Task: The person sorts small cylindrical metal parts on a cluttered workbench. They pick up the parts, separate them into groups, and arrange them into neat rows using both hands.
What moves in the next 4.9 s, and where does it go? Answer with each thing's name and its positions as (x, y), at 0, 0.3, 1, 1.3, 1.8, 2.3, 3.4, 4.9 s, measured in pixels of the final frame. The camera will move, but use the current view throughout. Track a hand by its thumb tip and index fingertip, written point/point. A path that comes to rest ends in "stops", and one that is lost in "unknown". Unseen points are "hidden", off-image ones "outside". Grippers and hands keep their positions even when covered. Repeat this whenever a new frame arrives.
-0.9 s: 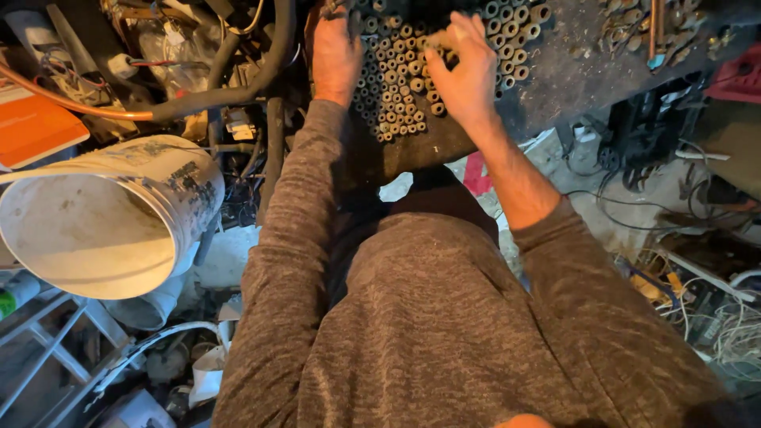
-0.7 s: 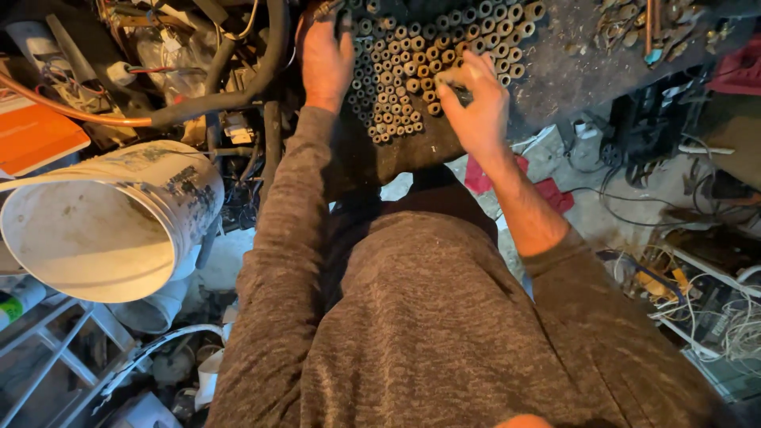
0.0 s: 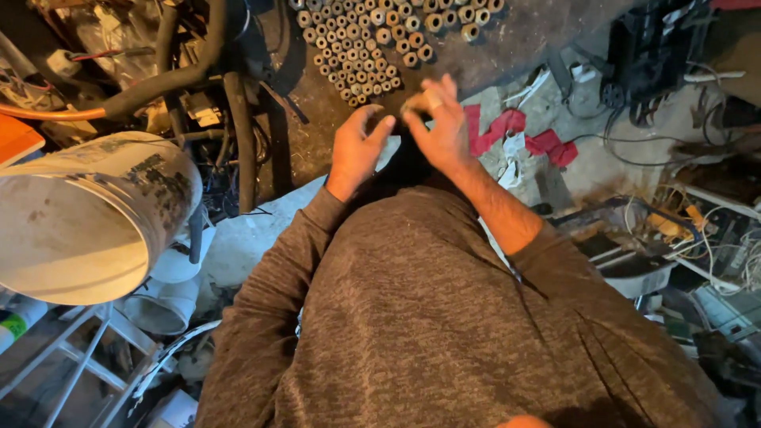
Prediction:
small cylindrical metal bushing: (408, 109) (402, 108) (377, 120) hidden hidden hidden hidden hidden
small cylindrical metal bushing: hidden hidden hidden hidden hidden hidden outside (371, 129)
left hand: (391, 121)/(383, 111) (381, 134)/(375, 134) (368, 135)/(361, 135) (363, 122)/(351, 127) (404, 81)/(398, 81) outside outside (349, 194)/(356, 202)
right hand: (406, 116)/(410, 106) (403, 110)/(407, 103) (373, 122)/(380, 121) (400, 99)/(409, 91) outside outside outside (369, 130)/(374, 124)

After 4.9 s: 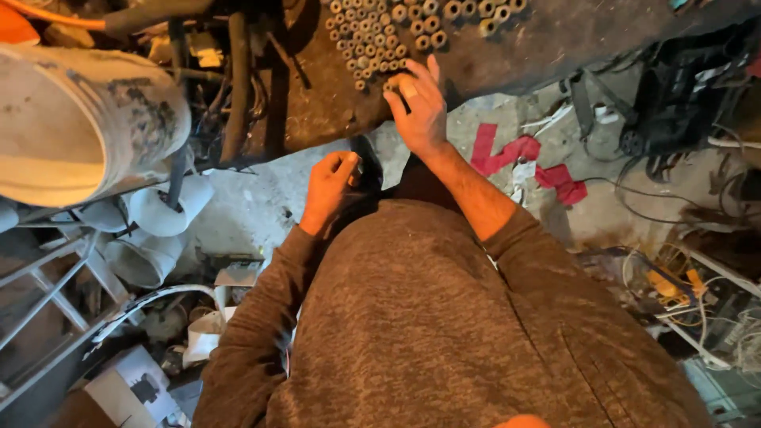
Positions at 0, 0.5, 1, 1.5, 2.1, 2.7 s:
small cylindrical metal bushing: (390, 84) (385, 50) (395, 49) (395, 49) hidden hidden
small metal scrap piece: hidden (353, 91) (368, 84) (389, 78) (552, 10) (546, 12)
left hand: (355, 154)/(360, 165) (346, 146)/(350, 153) (380, 91)/(365, 74) (388, 88)/(392, 72) (467, 82)/(473, 61) (477, 71)/(475, 62)
right hand: (387, 91)/(393, 84) (383, 52)/(391, 49) (427, 88)/(433, 79) (425, 90)/(427, 77) (536, 18)/(545, 11) (539, 22)/(557, 14)

